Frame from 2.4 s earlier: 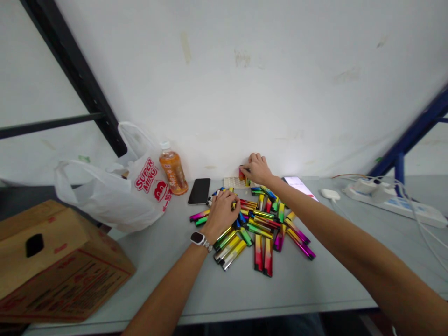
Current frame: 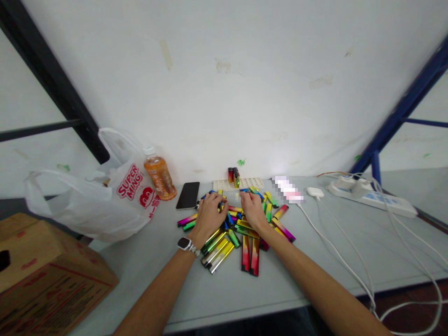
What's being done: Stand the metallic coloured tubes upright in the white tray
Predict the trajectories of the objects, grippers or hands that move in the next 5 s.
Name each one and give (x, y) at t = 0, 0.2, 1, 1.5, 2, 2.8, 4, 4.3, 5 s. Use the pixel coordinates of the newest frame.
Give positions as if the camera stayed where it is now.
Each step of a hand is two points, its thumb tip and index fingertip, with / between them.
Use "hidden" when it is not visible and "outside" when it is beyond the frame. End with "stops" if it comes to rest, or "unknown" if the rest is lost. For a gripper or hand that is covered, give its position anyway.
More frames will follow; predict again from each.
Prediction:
red and gold metallic tube: (249, 196) (248, 195) (232, 177) (230, 177) (230, 177) (230, 177) (230, 177) (230, 177) hidden
red and gold metallic tube: hidden hidden hidden (228, 205) (234, 201) (240, 195) (246, 191) (240, 184) (233, 179)
left hand: (227, 203)/(226, 204) (229, 206)/(230, 206) (232, 208)/(234, 209) (232, 208)/(233, 208) (234, 203)/(234, 202) (234, 197)/(229, 186) (224, 209)/(230, 208) (216, 217)/(228, 214) (229, 204)/(230, 203)
right hand: (240, 191)/(245, 205) (240, 189)/(245, 203) (231, 176)/(228, 175) (229, 174)/(228, 174) (236, 174)/(235, 171) (237, 185)/(241, 203) (238, 189)/(238, 191) (234, 185)/(234, 183) (229, 177)/(229, 175)

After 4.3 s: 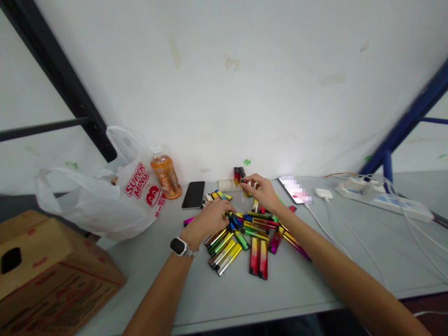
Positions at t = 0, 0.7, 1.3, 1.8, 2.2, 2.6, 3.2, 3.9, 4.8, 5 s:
red and gold metallic tube: (249, 184) (240, 178) (240, 178) (242, 177) (243, 176) (243, 176) (243, 176) (243, 176) hidden hidden
blue and gold metallic tube: hidden (238, 200) (233, 198) (234, 186) (252, 189) (257, 195) (255, 196) (249, 192) (240, 178) (239, 177)
left hand: (224, 217)/(235, 214) (237, 204)/(238, 203) (237, 196)/(235, 199) (237, 191)/(231, 192) (237, 197)/(233, 208) (238, 200)/(234, 211) (238, 208)/(236, 204) (236, 209)/(241, 206) (237, 209)/(239, 203) (241, 206)/(243, 201)
right hand: (242, 184)/(242, 182) (236, 176)/(236, 175) (236, 175)/(236, 174) (249, 169)/(236, 181) (246, 182)/(244, 187) (248, 189)/(252, 203) (245, 190)/(249, 205) (242, 190)/(242, 191) (237, 178)/(236, 178) (236, 176)/(236, 176)

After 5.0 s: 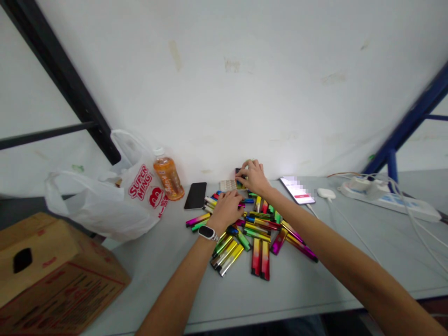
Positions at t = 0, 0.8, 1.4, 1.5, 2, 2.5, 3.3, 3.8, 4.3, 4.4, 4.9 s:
blue and gold metallic tube: hidden hidden (245, 193) (243, 190) (246, 196) (249, 196) (255, 197) (252, 194) (239, 185) (236, 177) (233, 178)
left hand: (242, 207)/(244, 202) (240, 201)/(245, 196) (242, 199)/(245, 197) (243, 194)/(245, 190) (245, 199)/(243, 194) (239, 205)/(239, 207) (242, 208)/(242, 210) (239, 210)/(241, 210) (237, 211)/(239, 210) stops
right hand: (237, 177)/(237, 177) (238, 176)/(237, 178) (248, 179)/(245, 177) (252, 176)/(248, 176) (249, 183)/(243, 204) unknown

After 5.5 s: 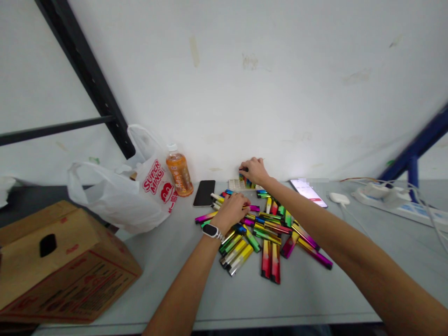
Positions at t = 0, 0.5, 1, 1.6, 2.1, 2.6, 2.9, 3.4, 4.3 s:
magenta and gold metallic tube: (252, 208) (251, 199) (241, 194) (248, 190) (260, 195) (262, 196) (264, 196) (264, 193) (244, 176)
left hand: (249, 208)/(249, 207) (250, 202)/(251, 198) (244, 197)/(246, 184) (250, 193)/(246, 189) (242, 191)/(242, 193) (246, 197)/(245, 201) (246, 199)/(244, 202) (241, 202)/(242, 199) (245, 206)/(247, 204)
right hand: (240, 171)/(241, 171) (240, 172)/(243, 170) (242, 170)/(244, 173) (249, 178)/(246, 189) (255, 188)/(257, 204) unknown

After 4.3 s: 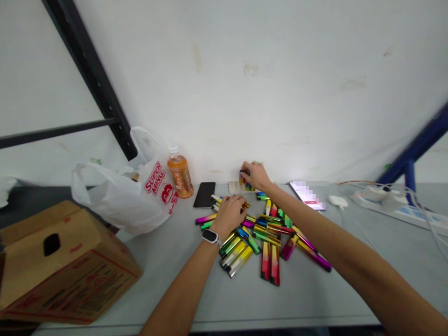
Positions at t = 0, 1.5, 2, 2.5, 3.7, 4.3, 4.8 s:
blue and gold metallic tube: hidden (247, 199) (256, 190) (268, 195) (268, 197) (248, 180) (243, 179)
left hand: (245, 208)/(247, 206) (240, 202)/(241, 193) (242, 202)/(245, 199) (242, 198)/(247, 198) (242, 200)/(246, 201) (242, 205)/(244, 204) (242, 206)/(244, 205)
right hand: (242, 174)/(242, 172) (248, 199)/(249, 197) (251, 192)/(252, 191) (262, 188)/(263, 201) (259, 192)/(261, 201) (245, 179)/(243, 175) (243, 176)/(242, 176)

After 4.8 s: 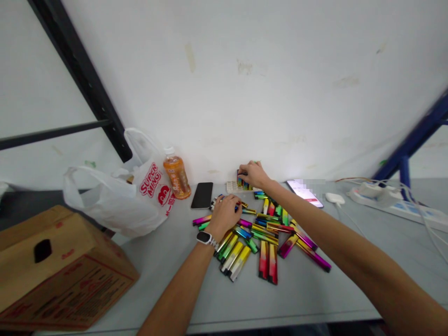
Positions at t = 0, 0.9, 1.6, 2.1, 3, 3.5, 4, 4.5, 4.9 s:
red and gold metallic tube: hidden (237, 199) (256, 193) (261, 193) (249, 184) (244, 179) (241, 180) (243, 180) (245, 177)
blue and gold metallic tube: hidden hidden hidden hidden hidden hidden (237, 205) (235, 201) (244, 194)
left hand: (239, 206)/(242, 205) (224, 203)/(231, 194) (232, 200)/(236, 195) (236, 203)/(238, 200) (233, 203)/(233, 199) (231, 207)/(240, 202) (234, 206)/(238, 202) (242, 205)/(229, 192) (246, 205)/(243, 178)
right hand: (240, 176)/(239, 176) (235, 198)/(241, 197) (249, 186)/(251, 197) (252, 188)/(257, 201) unknown

